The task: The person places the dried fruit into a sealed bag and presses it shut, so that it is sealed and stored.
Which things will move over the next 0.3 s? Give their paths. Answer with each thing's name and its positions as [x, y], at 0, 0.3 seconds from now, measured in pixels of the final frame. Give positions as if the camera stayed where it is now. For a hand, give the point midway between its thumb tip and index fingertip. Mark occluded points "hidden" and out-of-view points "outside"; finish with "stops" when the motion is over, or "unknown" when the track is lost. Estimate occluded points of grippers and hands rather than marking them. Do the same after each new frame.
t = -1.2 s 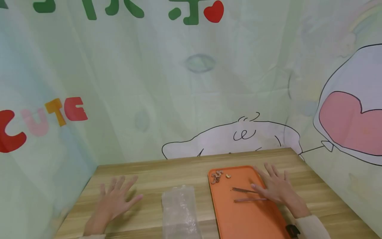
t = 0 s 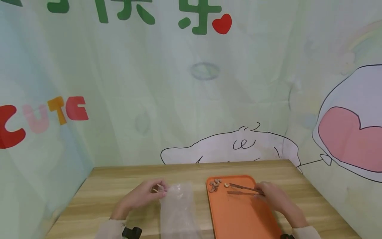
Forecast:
clear zip bag: [178, 212] [182, 203]
left hand: [160, 191] [167, 183]
right hand: [245, 195] [241, 188]

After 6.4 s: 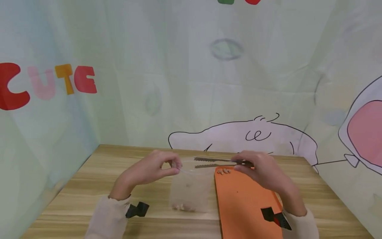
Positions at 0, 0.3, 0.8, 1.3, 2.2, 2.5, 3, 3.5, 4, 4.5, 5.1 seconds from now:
metal tongs: [223, 163] [245, 159] [244, 170] [245, 170] [230, 157] [247, 159] [239, 160] [226, 157] [242, 164] [244, 164] [230, 154]
dried fruit piece: [220, 173] [220, 173] [220, 173] [220, 173] [220, 173] [220, 173] [218, 159] hidden hidden hidden hidden
dried fruit piece: [228, 172] [228, 172] [228, 172] [228, 172] [228, 172] [228, 172] [228, 172] [228, 172] [228, 172] [226, 163] [204, 149]
right hand: [227, 164] [242, 163] [241, 171] [244, 174] [231, 160] [245, 163] [239, 164] [231, 160] [241, 167] [243, 166] [229, 159]

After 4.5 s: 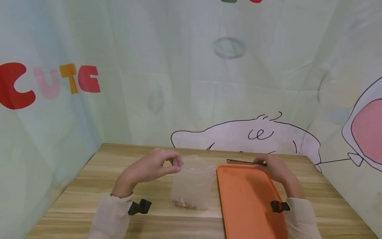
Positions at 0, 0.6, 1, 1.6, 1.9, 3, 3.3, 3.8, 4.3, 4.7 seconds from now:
clear zip bag: [193, 184] [195, 185] [194, 185] [193, 185] [193, 185] [193, 185] [192, 185] [194, 185] [197, 183] [204, 179]
metal tongs: [247, 163] [234, 153] [234, 163] [230, 172] [232, 162] [257, 173] [274, 204] [284, 205] stops
dried fruit piece: [229, 162] [206, 148] hidden hidden hidden hidden hidden hidden hidden hidden
left hand: [175, 168] [177, 169] [175, 169] [174, 169] [175, 169] [175, 169] [174, 168] [175, 168] [180, 163] [179, 151]
right hand: [245, 165] [232, 158] [232, 166] [227, 173] [231, 164] [255, 175] [269, 202] [254, 180] [205, 161] [220, 163]

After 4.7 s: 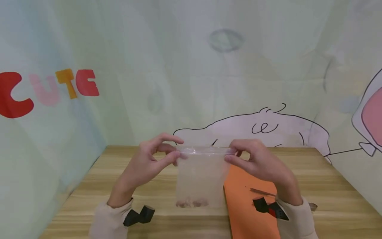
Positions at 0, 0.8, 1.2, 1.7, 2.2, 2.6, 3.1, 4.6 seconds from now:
clear zip bag: [202, 178] [200, 195] [197, 188] [190, 192] [187, 189] [189, 187] [187, 191] [205, 194]
left hand: [175, 151] [190, 169] [185, 169] [183, 168] [182, 166] [184, 167] [183, 166] [182, 170]
right hand: [218, 161] [196, 172] [199, 170] [199, 168] [194, 167] [192, 167] [198, 167] [186, 169]

